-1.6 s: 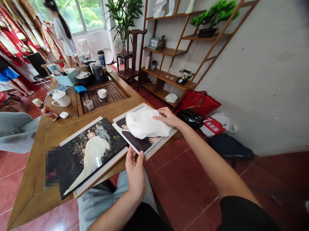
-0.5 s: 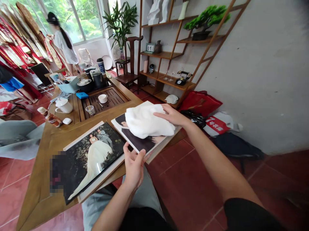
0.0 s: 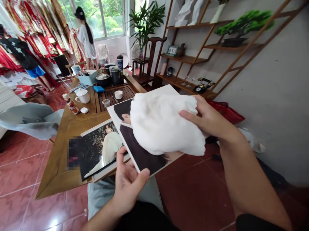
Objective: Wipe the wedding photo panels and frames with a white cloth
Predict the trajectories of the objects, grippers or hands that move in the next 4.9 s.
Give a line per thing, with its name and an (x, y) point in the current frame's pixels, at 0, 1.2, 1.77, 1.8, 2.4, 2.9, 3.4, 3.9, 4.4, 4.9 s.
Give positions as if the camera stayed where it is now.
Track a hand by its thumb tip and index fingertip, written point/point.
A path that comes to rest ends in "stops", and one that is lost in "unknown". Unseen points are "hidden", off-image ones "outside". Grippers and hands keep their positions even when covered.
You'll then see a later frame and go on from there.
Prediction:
white cloth: (165, 123) (103, 143) (106, 143) (106, 143) (103, 144) (101, 142) (101, 142) (101, 142) (101, 139) (109, 136)
white close-up couple photo panel: (152, 132) (110, 147) (111, 147) (111, 147) (110, 147) (113, 145) (114, 143) (117, 139) (113, 139) (116, 140)
white-matted framed garden wedding photo: hidden (156, 132) (156, 132) (156, 132) (156, 132) (158, 130) (154, 122) (152, 120) stops
dark full-length wedding photo panel: (100, 148) (100, 148) (100, 148) (100, 148) (100, 148) (96, 145) (92, 143) (88, 140) (86, 139) (84, 136)
light wooden photo frame: (105, 173) (105, 173) (105, 173) (105, 173) (105, 173) (125, 166) (122, 167) (120, 161) (109, 162) (92, 161)
left hand: (146, 168)/(127, 145) (99, 172)/(92, 167) (101, 172)/(94, 165) (101, 172)/(94, 165) (99, 173)/(86, 159) (102, 176)/(92, 161) (100, 176)/(91, 158) (103, 171)/(95, 152) (86, 142)/(90, 135) (97, 133)/(97, 127)
right hand: (177, 112)/(174, 103) (116, 135)/(123, 131) (117, 136)/(124, 131) (117, 136)/(124, 131) (125, 135)/(126, 125) (153, 148)/(151, 139) (147, 134)/(146, 129) (146, 130)/(144, 126) (107, 154)/(102, 136) (119, 146)/(111, 136)

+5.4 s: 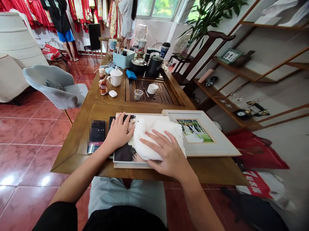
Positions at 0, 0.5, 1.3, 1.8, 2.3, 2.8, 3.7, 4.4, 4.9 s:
white cloth: (157, 138) (158, 134) (168, 138) (154, 142) (177, 141) (150, 147) (167, 141) (165, 131) (152, 134)
left hand: (134, 127)/(130, 116) (134, 128)/(130, 117) (134, 127)/(130, 116) (132, 126)/(131, 116) (132, 125)/(131, 116) (128, 122)/(130, 116) stops
right hand: (149, 155)/(140, 140) (149, 147)/(144, 132) (156, 151)/(154, 137) (142, 158)/(137, 142) (161, 154)/(160, 139) (138, 164)/(133, 148) (151, 153)/(149, 138) (150, 143)/(148, 128) (140, 149)/(135, 133)

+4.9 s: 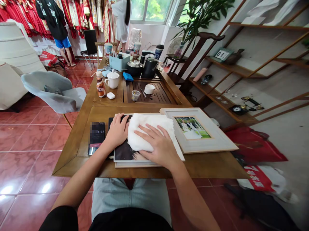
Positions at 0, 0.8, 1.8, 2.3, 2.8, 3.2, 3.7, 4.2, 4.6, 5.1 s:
white cloth: (151, 132) (157, 125) (158, 122) (161, 122) (154, 132) (160, 128) (159, 128) (151, 135) (155, 131) (158, 128)
right hand: (140, 148)/(134, 132) (145, 137)/(141, 123) (146, 130)/(143, 118) (147, 130)/(145, 118) (150, 146)/(140, 134) (150, 141)/(144, 128) (150, 142)/(145, 129) (151, 152)/(138, 140) (148, 145)/(141, 132) (148, 140)/(145, 127)

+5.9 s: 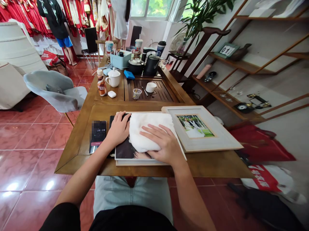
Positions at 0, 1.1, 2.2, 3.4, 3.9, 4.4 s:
white cloth: (152, 132) (152, 130) (159, 127) (154, 132) (158, 131) (161, 130)
right hand: (148, 145)/(140, 132) (153, 142)/(144, 133) (154, 140)/(149, 129) (154, 146)/(147, 137) (156, 144)/(149, 136) (156, 142)/(151, 133)

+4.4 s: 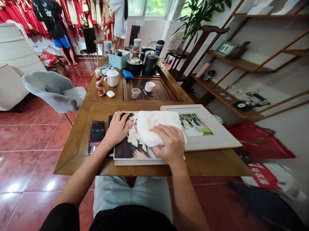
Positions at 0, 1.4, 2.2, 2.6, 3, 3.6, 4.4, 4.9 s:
white cloth: (159, 129) (157, 131) (141, 147) (146, 144) (170, 139) (163, 140) (159, 124) (163, 138)
right hand: (154, 142)/(149, 133) (156, 145)/(148, 135) (133, 167)/(124, 153) (142, 161)/(132, 149) (165, 154)/(156, 142) (156, 156)/(147, 143) (150, 138)/(143, 124) (155, 156)/(145, 140)

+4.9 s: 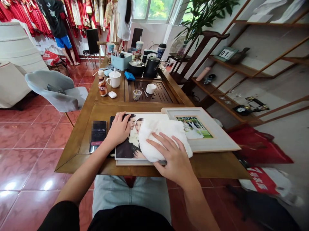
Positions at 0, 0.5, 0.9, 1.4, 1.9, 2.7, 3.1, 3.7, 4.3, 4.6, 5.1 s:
white cloth: (164, 139) (153, 125) (156, 136) (152, 129) (157, 139) (165, 135) (168, 134) (172, 138) (169, 128) (175, 139) (169, 147)
right hand: (156, 156)/(146, 141) (144, 139)/(137, 125) (145, 153)/(138, 138) (141, 141)/(136, 127) (145, 155)/(138, 140) (153, 148)/(148, 135) (156, 147)/(151, 134) (160, 151)/(155, 138) (157, 139)/(155, 127) (163, 151)/(159, 137) (152, 161)/(150, 145)

